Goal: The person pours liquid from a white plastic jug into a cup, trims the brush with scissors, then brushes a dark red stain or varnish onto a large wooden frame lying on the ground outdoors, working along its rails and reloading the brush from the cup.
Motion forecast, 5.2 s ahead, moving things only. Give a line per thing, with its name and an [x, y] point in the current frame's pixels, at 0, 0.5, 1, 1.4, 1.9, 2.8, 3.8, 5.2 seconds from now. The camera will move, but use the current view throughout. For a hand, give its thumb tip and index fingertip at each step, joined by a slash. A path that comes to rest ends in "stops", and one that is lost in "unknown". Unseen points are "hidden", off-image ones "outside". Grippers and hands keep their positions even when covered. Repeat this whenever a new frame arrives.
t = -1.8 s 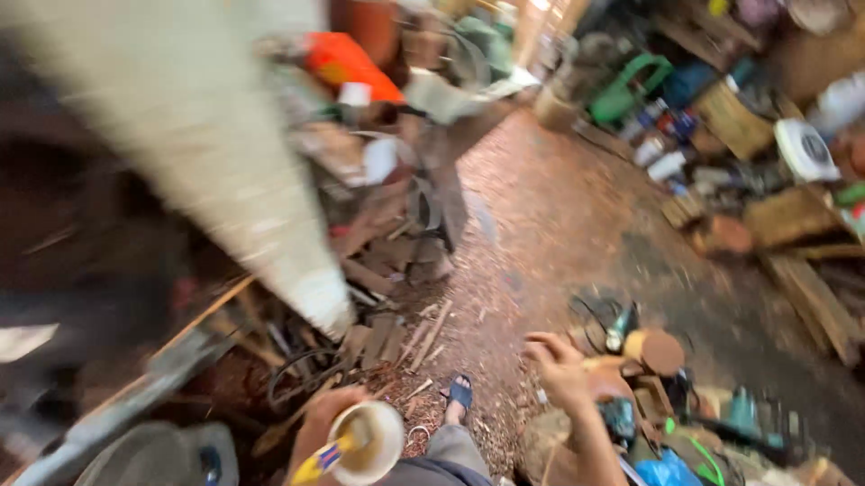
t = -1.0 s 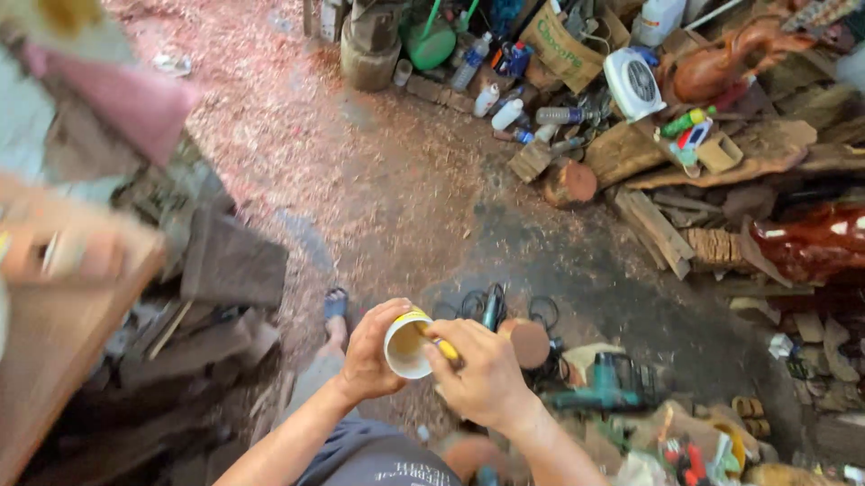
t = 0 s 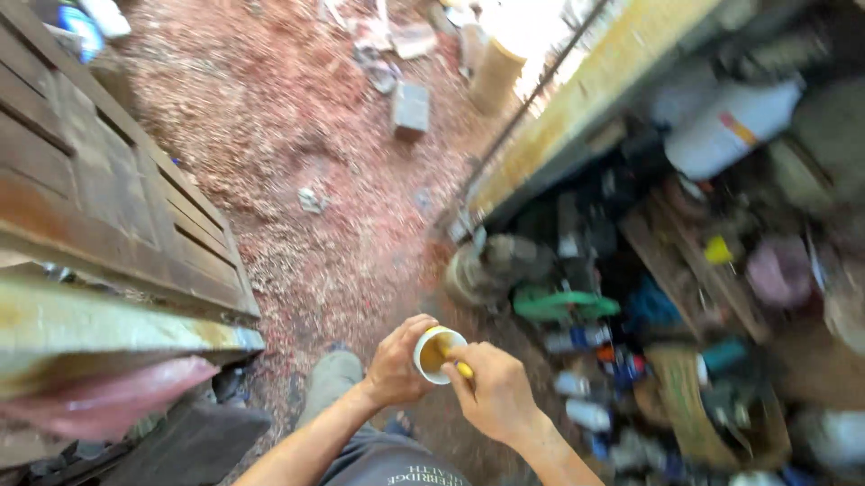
white plastic cup with yellow label: [439, 355] [371, 134] outside outside outside outside outside outside
paintbrush with yellow and blue handle: [456, 360] [366, 121] outside outside outside outside outside outside
left hand: [445, 367]/[433, 320] [380, 152]/[359, 113] outside outside outside outside outside outside
right hand: [449, 368]/[452, 354] [357, 125]/[359, 115] outside outside outside outside outside outside

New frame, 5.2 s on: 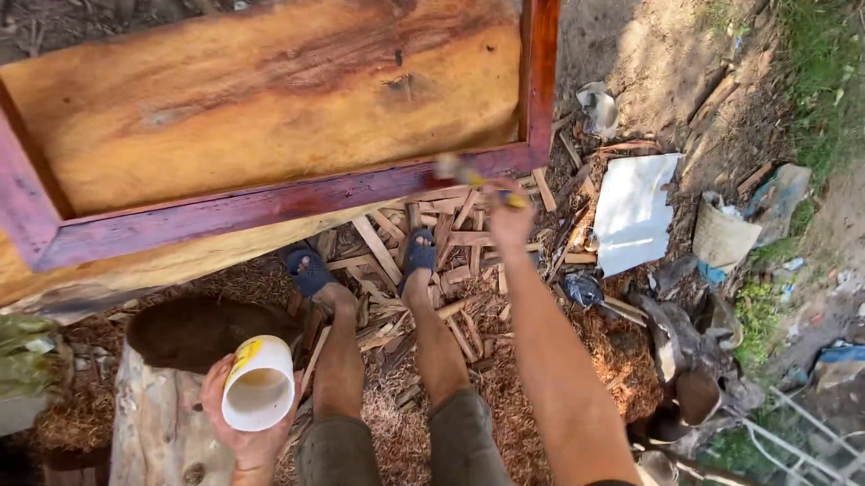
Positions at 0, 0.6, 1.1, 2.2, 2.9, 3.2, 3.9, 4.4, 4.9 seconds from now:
white plastic cup with yellow label: [259, 382] [303, 368] [349, 352] [296, 364] [157, 440] [156, 441] [159, 441] [122, 480] outside
paintbrush with yellow and blue handle: [481, 181] [368, 216] [485, 203] [483, 191] [498, 200] [287, 249] [320, 222] [343, 197] [59, 269]
left hand: [295, 376]/[227, 369] [356, 355]/[298, 338] [379, 352]/[326, 330] [338, 359]/[264, 344] [211, 421]/[117, 433] [211, 420]/[118, 431] [211, 420]/[113, 438] [172, 458]/outside [160, 457]/[55, 485]
right hand: [486, 191]/[490, 182] [379, 236]/[375, 225] [470, 220]/[471, 219] [480, 202]/[477, 201] [485, 203]/[489, 198] [288, 267]/[279, 264] [319, 239]/[314, 226] [349, 201]/[350, 196] [78, 289]/[69, 276]

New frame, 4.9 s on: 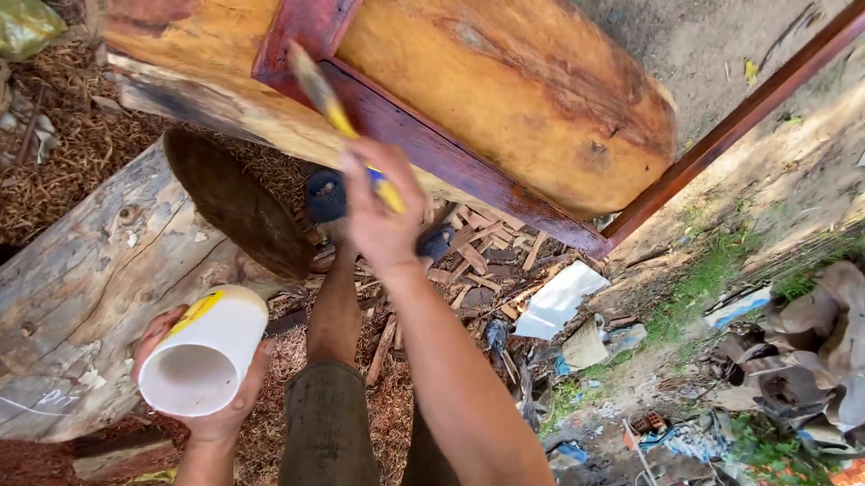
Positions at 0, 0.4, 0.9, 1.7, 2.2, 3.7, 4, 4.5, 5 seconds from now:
white plastic cup with yellow label: [204, 351] [221, 342] [191, 355] [233, 383] [219, 395] [266, 380] [262, 376] [275, 360] [387, 345]
paintbrush with yellow and blue handle: [346, 130] [514, 226] [413, 151] [411, 130] outside [452, 204] [336, 60] [571, 252] [552, 253]
left hand: [265, 345]/[163, 326] [281, 335]/[175, 318] [257, 345]/[132, 342] [288, 368]/[186, 376] [277, 376]/[169, 388] [319, 369]/[223, 367] [318, 363]/[219, 359] [324, 361]/[236, 342] [414, 341]/[393, 308]
right hand: [346, 159]/[351, 143] [504, 229]/[508, 225] [430, 158]/[434, 150] [428, 132]/[431, 131] outside [486, 238]/[455, 222] [345, 102]/[353, 100] [551, 253]/[555, 246] [548, 267]/[550, 263]

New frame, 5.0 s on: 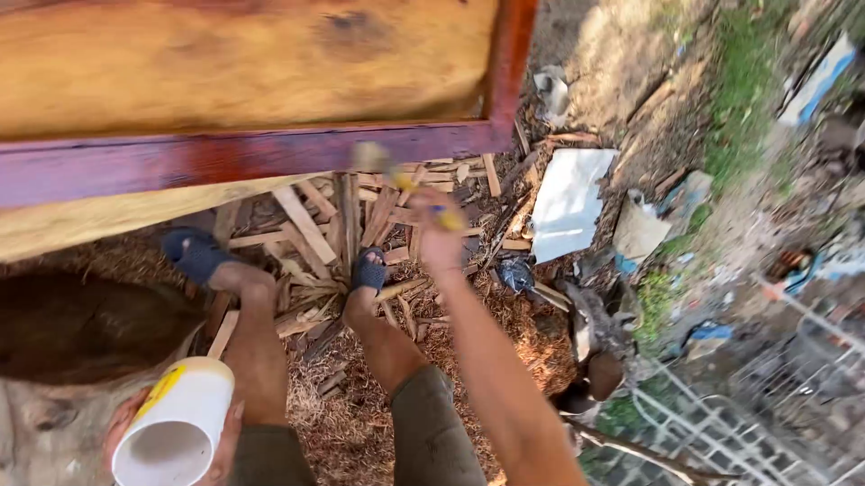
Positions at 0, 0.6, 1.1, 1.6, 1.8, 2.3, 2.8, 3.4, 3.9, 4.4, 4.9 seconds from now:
white plastic cup with yellow label: [176, 423] [300, 391] [300, 297] [327, 251] [336, 237] [325, 279] [329, 255] [278, 209] [199, 234] [159, 266] [155, 286]
paintbrush with yellow and blue handle: [406, 184] [478, 145] [403, 225] [509, 244] [447, 317] [361, 320] [374, 322] [447, 211] [422, 201] [529, 206] [529, 202]
left hand: [246, 388]/[153, 382] [340, 368]/[268, 370] [350, 303]/[294, 298] unknown
right hand: [412, 202]/[410, 196] [478, 162]/[480, 152] [412, 233]/[411, 226] [512, 253]/[514, 244] [452, 320]/[453, 313] [356, 321]/[358, 319] [377, 326]/[377, 326] [447, 232]/[449, 227] [419, 213]/[418, 212] [521, 205]/[527, 200] [521, 199]/[523, 194]

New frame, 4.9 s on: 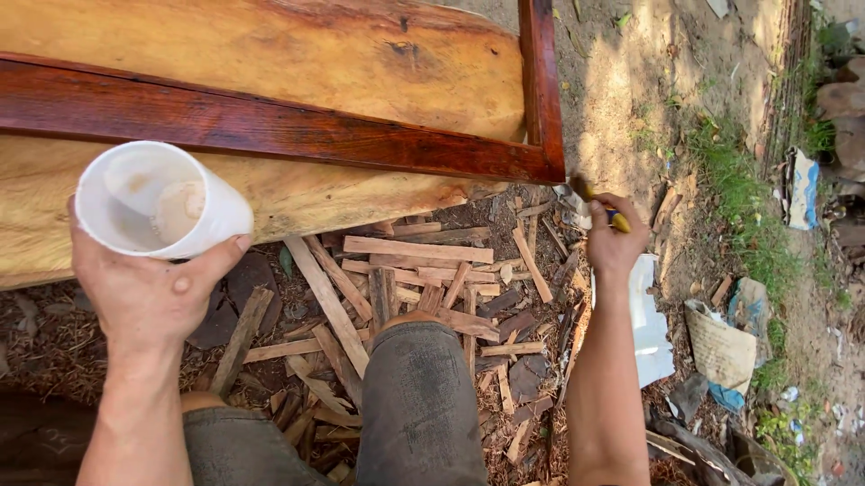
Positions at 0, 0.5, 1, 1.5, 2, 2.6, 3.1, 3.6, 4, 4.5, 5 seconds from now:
white plastic cup with yellow label: [160, 201] [107, 199] [13, 235] outside outside outside outside outside outside outside outside
paintbrush with yellow and blue handle: [600, 205] [398, 226] [435, 215] [454, 206] [205, 172] [109, 185] outside outside outside outside outside
left hand: [239, 233]/[134, 179] [196, 224]/[81, 172] [136, 253]/outside [36, 320]/outside unknown
right hand: [589, 205]/[590, 198] [408, 248]/[406, 247] [428, 230]/[427, 230] [457, 227]/[456, 230] [239, 196]/[216, 196] [145, 191]/[125, 203] outside outside outside outside outside

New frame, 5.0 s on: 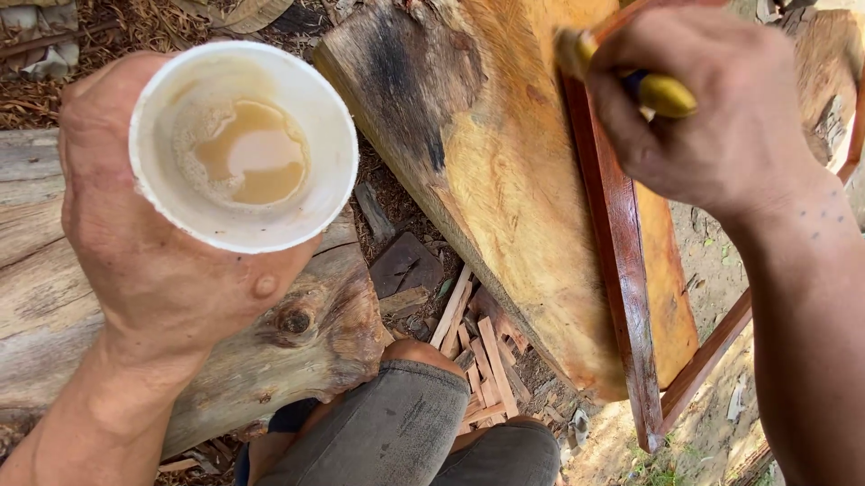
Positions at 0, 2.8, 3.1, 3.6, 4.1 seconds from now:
white plastic cup with yellow label: [243, 146] hidden outside outside [787, 439]
paintbrush with yellow and blue handle: [622, 73] [695, 485] [802, 370] outside outside
right hand: [611, 55]/[636, 68] outside/[701, 485] [790, 380]/[797, 376] outside outside

